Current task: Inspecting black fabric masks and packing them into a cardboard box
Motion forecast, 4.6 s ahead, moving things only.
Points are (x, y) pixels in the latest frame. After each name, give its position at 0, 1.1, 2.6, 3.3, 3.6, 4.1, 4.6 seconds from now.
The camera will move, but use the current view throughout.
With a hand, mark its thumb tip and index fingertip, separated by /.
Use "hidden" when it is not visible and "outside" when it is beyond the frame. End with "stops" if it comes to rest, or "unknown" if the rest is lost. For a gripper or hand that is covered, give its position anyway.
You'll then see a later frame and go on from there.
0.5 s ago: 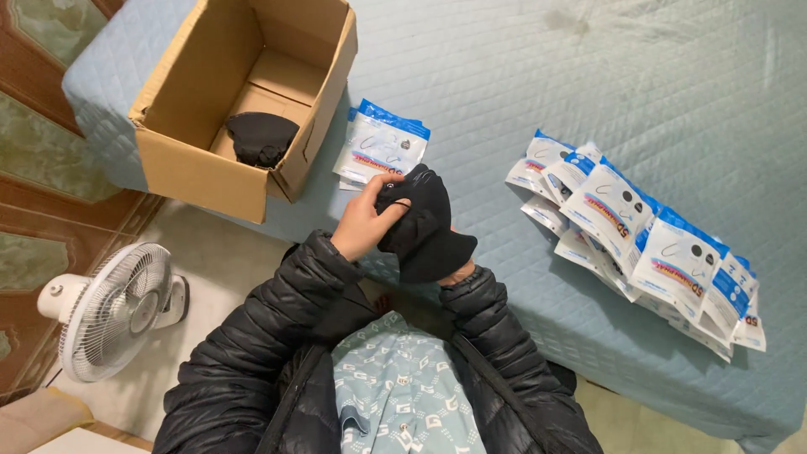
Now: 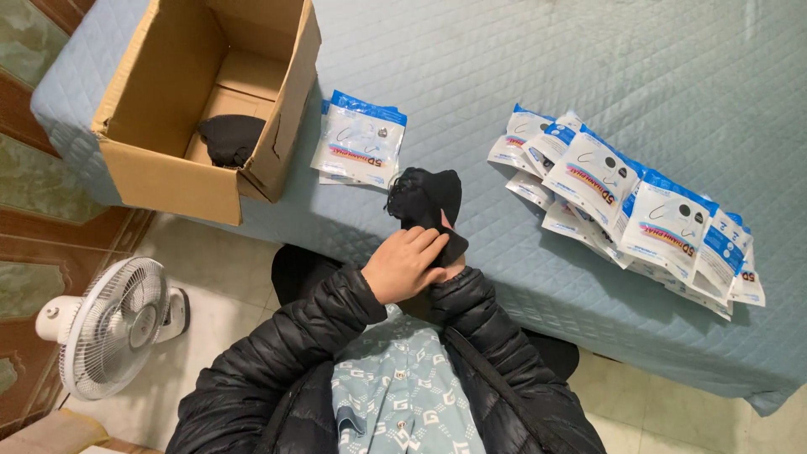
stack of black fabric masks: (425, 202) (421, 232) (463, 243) (446, 230) (458, 237) (453, 204) (477, 236)
single black fabric mask: (448, 245) (230, 121) (230, 121) hidden hidden hidden hidden
single black fabric mask: hidden hidden (374, 128) (240, 132) stops
left hand: (452, 268)/(450, 234) (411, 251)/(423, 186) (335, 132)/(341, 123) (442, 251)/(413, 212) (460, 256)/(444, 218) (436, 231)/(448, 201) (472, 263)/(488, 252)
right hand: (456, 220)/(445, 211) (434, 250)/(433, 222) (480, 258)/(481, 235) (460, 238)/(450, 240) (463, 239)/(444, 242) (478, 242)/(427, 253) (496, 231)/(476, 224)

